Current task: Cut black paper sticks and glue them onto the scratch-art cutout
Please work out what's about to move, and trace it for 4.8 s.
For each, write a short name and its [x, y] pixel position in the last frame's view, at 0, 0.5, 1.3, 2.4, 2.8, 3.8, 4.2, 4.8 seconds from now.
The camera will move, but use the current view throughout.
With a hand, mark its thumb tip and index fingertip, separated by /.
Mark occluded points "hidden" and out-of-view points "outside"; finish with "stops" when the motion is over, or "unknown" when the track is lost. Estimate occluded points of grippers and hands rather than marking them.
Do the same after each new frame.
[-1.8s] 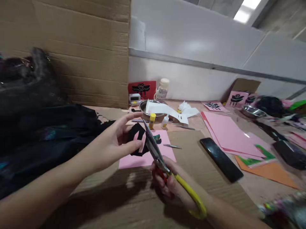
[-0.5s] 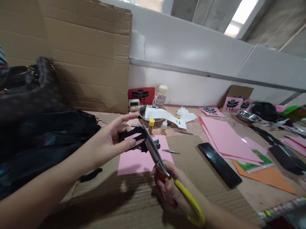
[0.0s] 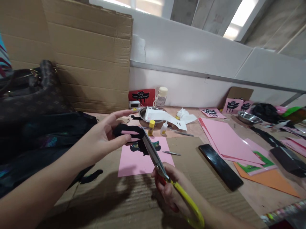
black paper piece with pink strips: [130, 133] [132, 136] [131, 136] [135, 134] [136, 130] [139, 136] [138, 135] [139, 142]
left hand: [134, 133]/[134, 112] [138, 141]/[137, 116] [137, 140]/[137, 115] [138, 131]/[137, 118] [140, 131]/[139, 134] [144, 141]/[142, 141] [144, 141]/[141, 141] [146, 142]/[140, 147]
right hand: [165, 187]/[153, 178] [168, 189]/[151, 181] [162, 192]/[150, 182] [161, 188]/[152, 179] [164, 189]/[152, 178] [165, 189]/[150, 180] [158, 192]/[151, 179] [166, 190]/[149, 179]

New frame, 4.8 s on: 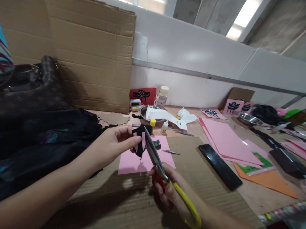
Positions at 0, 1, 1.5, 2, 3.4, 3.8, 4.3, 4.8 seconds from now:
black paper piece with pink strips: [140, 139] [144, 141] [142, 140] [145, 150] [139, 134] [139, 140] [140, 141] [141, 140]
left hand: [148, 140]/[141, 145] [151, 141]/[146, 146] [149, 142]/[145, 146] [151, 151]/[148, 154] [145, 138]/[136, 142] [147, 145]/[140, 148] [149, 146]/[140, 148] [149, 146]/[142, 148]

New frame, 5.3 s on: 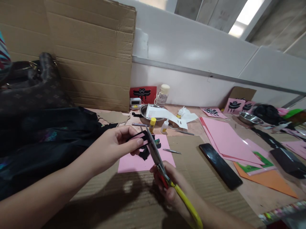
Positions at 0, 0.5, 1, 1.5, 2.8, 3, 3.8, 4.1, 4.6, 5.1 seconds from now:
large scissors with yellow and red handles: [165, 175] [165, 175] [164, 175] [164, 176] [168, 163] [170, 154] [190, 110] [233, 92] [207, 101] [199, 106]
black paper piece with pink strips: [141, 137] [141, 139] [139, 138] [139, 138] [145, 140] [145, 142] [164, 126] [162, 86] [165, 99] [174, 105]
left hand: [150, 146]/[140, 147] [150, 145]/[141, 148] [150, 139]/[141, 146] [149, 136]/[138, 144] [150, 139]/[147, 144] [151, 142]/[147, 141] [177, 140]/[162, 133] [173, 90]/[163, 90] [175, 101]/[168, 104] [177, 113]/[173, 114]
right hand: [163, 195]/[151, 179] [165, 190]/[153, 179] [163, 193]/[152, 179] [164, 194]/[150, 177] [169, 175]/[156, 163] [162, 164]/[159, 153] [162, 126]/[169, 108] [211, 107]/[190, 90] [174, 111]/[184, 97] [173, 114]/[184, 100]

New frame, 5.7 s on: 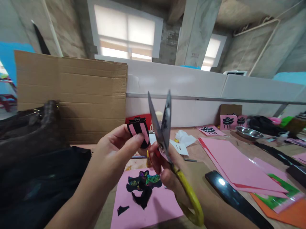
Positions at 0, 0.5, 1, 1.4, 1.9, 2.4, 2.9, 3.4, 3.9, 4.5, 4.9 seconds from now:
large scissors with yellow and red handles: [166, 156] [160, 165] stops
black paper piece with pink strips: [139, 133] [136, 130] [137, 131] [137, 131] [136, 132] [136, 132] [134, 131] [133, 129] [136, 132] stops
left hand: [148, 131]/[147, 139] [142, 130]/[140, 135] [144, 130]/[139, 136] [143, 131]/[138, 139] [142, 131]/[139, 137] [141, 131]/[140, 137] [141, 133]/[141, 136] [141, 129]/[141, 135] [142, 131]/[141, 139] stops
right hand: [159, 174]/[150, 154] [139, 189]/[141, 162] [138, 179]/[141, 161] [141, 179]/[142, 162] [140, 177]/[144, 164] [141, 180]/[143, 164] [143, 178]/[142, 164] [134, 178]/[142, 165] [151, 176]/[144, 159] [146, 175]/[144, 163] [144, 179]/[144, 164]

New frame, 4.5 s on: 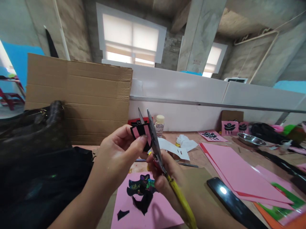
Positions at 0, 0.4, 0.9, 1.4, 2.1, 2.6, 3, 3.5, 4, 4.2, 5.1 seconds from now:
right hand: [150, 178]/[147, 166] [150, 181]/[147, 167] [153, 178]/[147, 167] [144, 180]/[147, 167] [140, 187]/[148, 169] [144, 184]/[148, 170] [140, 184]/[149, 171] [142, 181]/[148, 168] [142, 184]/[146, 168] [146, 184]/[146, 166] [140, 185]/[149, 172]

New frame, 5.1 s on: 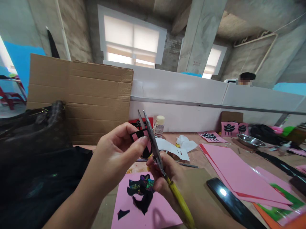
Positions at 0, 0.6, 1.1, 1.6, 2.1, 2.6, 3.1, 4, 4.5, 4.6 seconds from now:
large scissors with yellow and red handles: [163, 171] [163, 172] [163, 172] [163, 172] [163, 171] [189, 153] [189, 152] [163, 170] stops
black paper piece with pink strips: [142, 140] [142, 140] [144, 142] [144, 142] [143, 141] [156, 147] [163, 152] [138, 128] [141, 131] [142, 131]
left hand: [149, 138]/[140, 144] [148, 136]/[142, 142] [149, 137]/[144, 144] [149, 137]/[144, 145] [149, 135]/[143, 143] [160, 151]/[164, 150] [168, 157]/[166, 146] [150, 132]/[149, 131] [152, 134]/[152, 132] [153, 134]/[153, 133]
right hand: [141, 184]/[150, 171] [143, 184]/[148, 168] [144, 182]/[148, 170] [143, 182]/[149, 169] [142, 186]/[150, 170] [166, 161]/[171, 152] [168, 158]/[172, 147] [153, 193]/[144, 165] [143, 196]/[143, 166] [146, 190]/[142, 165]

